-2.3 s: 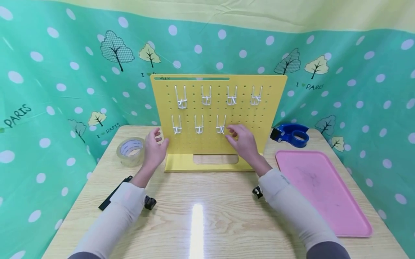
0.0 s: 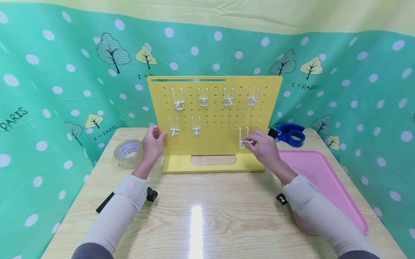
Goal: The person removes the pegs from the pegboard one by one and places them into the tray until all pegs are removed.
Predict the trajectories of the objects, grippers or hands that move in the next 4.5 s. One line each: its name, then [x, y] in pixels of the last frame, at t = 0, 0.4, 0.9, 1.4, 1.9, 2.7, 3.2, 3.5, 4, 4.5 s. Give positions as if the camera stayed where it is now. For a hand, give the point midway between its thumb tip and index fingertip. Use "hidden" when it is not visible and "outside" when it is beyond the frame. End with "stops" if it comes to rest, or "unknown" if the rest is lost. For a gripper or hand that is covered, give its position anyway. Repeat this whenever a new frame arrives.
white wire peg hook: [243, 141] [266, 152] [281, 160] stops
right hand: [242, 142] [266, 153] [281, 159] [283, 162] [289, 151] [245, 137] [215, 132] [201, 131] [194, 129] [193, 129]

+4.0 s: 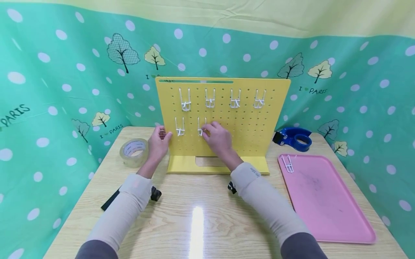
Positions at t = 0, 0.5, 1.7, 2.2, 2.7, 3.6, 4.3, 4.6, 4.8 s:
white wire peg hook: [202, 129] [202, 129] [227, 138] [255, 143] [291, 147] [301, 165] stops
right hand: [200, 130] [199, 130] [226, 139] [254, 145] [291, 147] [303, 166] [305, 161] [309, 150] [304, 146]

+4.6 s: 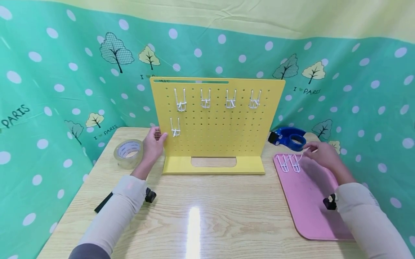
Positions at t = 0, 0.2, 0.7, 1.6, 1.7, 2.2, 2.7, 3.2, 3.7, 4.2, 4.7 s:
white wire peg hook: [176, 130] [176, 130] [176, 130] [176, 130] [176, 130] [176, 130] [175, 129] [174, 129] [179, 131] [199, 135] [222, 143]
right hand: [304, 150] [299, 146] [272, 141] [207, 134] [200, 134] [178, 131] [171, 131] [170, 131] [175, 133] [196, 137] [220, 145]

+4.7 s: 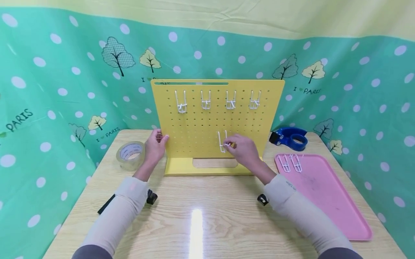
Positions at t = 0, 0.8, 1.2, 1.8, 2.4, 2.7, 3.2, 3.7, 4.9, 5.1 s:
white wire peg hook: [223, 144] [273, 146] [298, 147] [310, 163] stops
right hand: [221, 145] [273, 146] [299, 147] [311, 163] [309, 167] [313, 161] [313, 145] [281, 139] [211, 124] [198, 120]

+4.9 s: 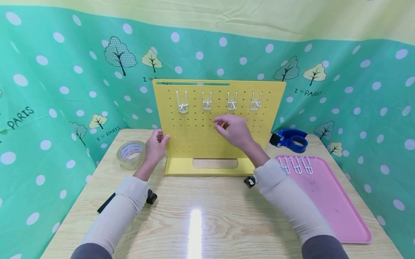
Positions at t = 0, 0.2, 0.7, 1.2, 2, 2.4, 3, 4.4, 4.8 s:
white wire peg hook: [183, 106] [183, 106] [183, 106] [182, 105] [182, 105] [190, 122] [226, 145] [324, 156] [322, 168]
right hand: [212, 124] [200, 120] [180, 107] [177, 104] [177, 106] [186, 122] [225, 148] [323, 158] [323, 169]

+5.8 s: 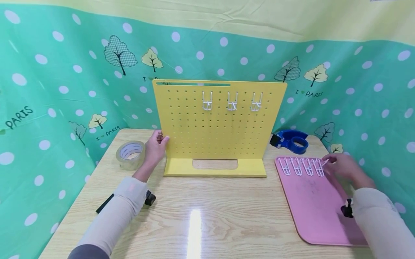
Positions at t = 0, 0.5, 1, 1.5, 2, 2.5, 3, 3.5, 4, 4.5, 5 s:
white wire peg hook: [207, 104] [207, 104] [207, 104] [207, 104] [207, 104] [207, 104] [206, 104] [207, 103] [212, 114] [237, 136] [269, 153]
right hand: [325, 164] [325, 145] [289, 133] [250, 133] [214, 125] [206, 104] [204, 102] [203, 101] [209, 113] [235, 136] [268, 153]

